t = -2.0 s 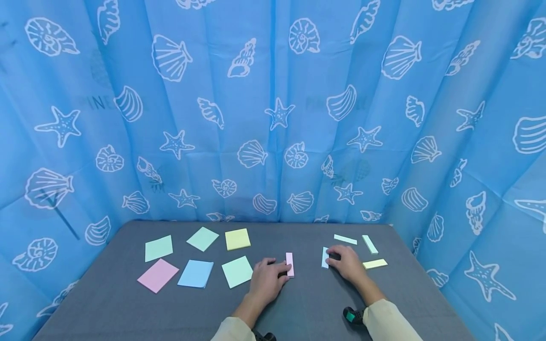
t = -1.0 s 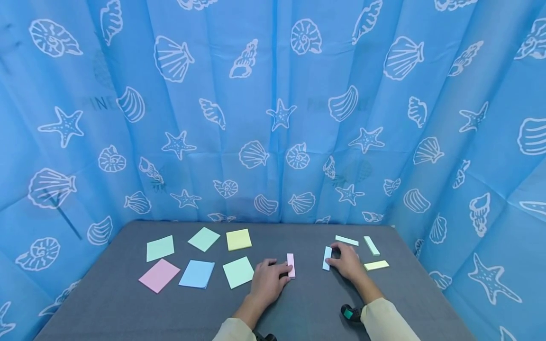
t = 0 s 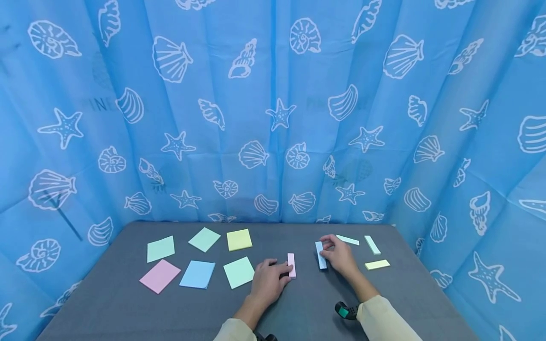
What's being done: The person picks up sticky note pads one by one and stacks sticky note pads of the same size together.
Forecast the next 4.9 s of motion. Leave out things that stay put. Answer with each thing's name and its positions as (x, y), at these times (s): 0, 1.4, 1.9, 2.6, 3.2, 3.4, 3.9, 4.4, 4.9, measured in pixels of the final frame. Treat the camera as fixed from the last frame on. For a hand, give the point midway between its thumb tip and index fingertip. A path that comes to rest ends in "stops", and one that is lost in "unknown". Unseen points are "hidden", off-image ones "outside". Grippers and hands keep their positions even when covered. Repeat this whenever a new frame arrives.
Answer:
narrow blue sticky note pad: (321, 255) (294, 250) (294, 252) (291, 261) stops
right hand: (326, 247) (302, 243) (301, 246) (296, 254) (296, 255) (296, 256) (296, 255) (297, 254) (307, 249)

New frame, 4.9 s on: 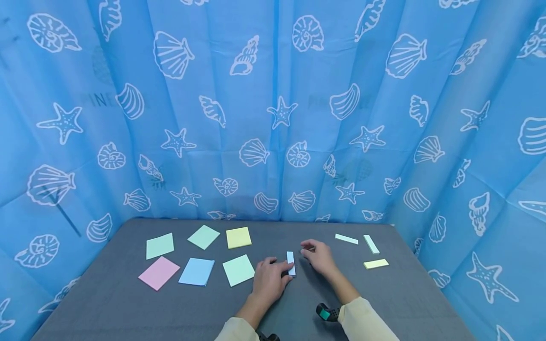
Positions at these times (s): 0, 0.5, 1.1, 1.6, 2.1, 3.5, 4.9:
narrow green sticky note pad: (346, 239) (346, 239) (347, 239) (341, 238) (332, 241) (320, 247) (319, 251)
right hand: (307, 248) (328, 243) (344, 244) (341, 245) (333, 248) (320, 250) (321, 255)

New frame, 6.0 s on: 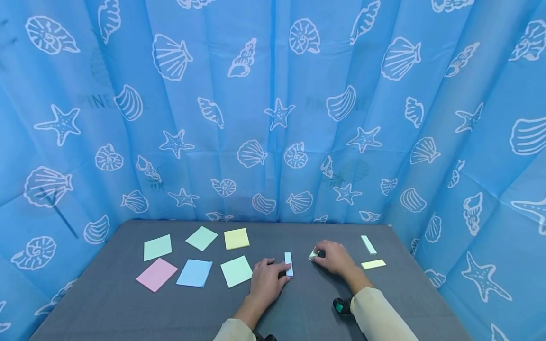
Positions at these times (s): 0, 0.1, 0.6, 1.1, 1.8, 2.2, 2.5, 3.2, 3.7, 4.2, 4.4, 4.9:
narrow green sticky note pad: (316, 252) (316, 252) (315, 253) (316, 251) (316, 249) (315, 249) (313, 249) (298, 243) (291, 248) (291, 250) (290, 252) (289, 260)
right hand: (318, 257) (318, 257) (318, 255) (322, 250) (324, 247) (321, 246) (321, 243) (306, 238) (300, 242) (298, 245) (297, 247) (294, 252)

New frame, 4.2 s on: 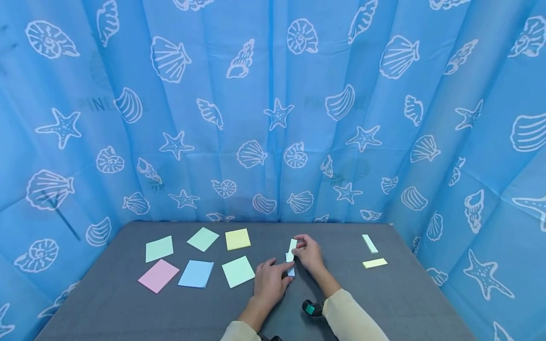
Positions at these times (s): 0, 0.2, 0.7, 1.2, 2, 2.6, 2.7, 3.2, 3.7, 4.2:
narrow green sticky note pad: (292, 250) (291, 252) (290, 260) stops
right hand: (299, 245) (298, 247) (295, 252) (295, 255) (295, 255) (299, 253) (301, 253) (314, 255) (339, 248) (368, 247)

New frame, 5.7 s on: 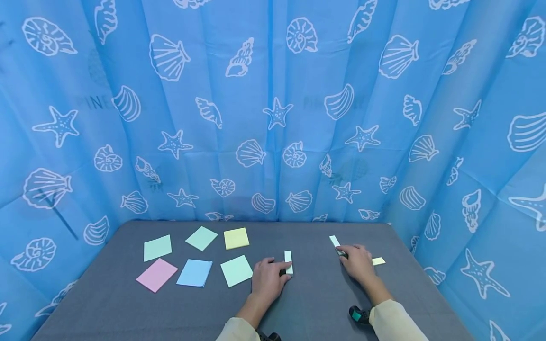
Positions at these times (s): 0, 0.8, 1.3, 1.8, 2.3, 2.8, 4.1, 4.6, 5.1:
narrow green sticky note pad: (337, 245) (319, 252) stops
right hand: (345, 253) (324, 262) (319, 257) (320, 258) (321, 258) (320, 257) (320, 253) (322, 251) (323, 250)

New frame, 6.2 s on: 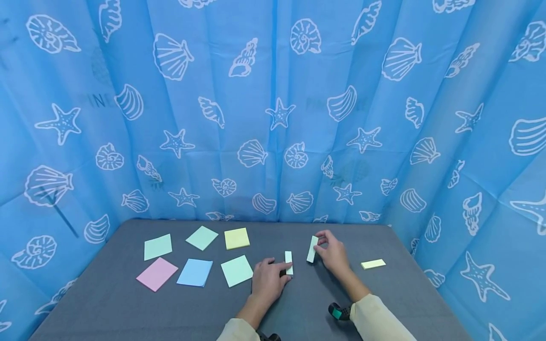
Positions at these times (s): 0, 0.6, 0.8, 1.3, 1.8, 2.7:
narrow green sticky note pad: (312, 249) (300, 244) (297, 244) (294, 246) (292, 249) (289, 256)
right hand: (320, 242) (308, 239) (306, 239) (302, 241) (299, 243) (294, 251)

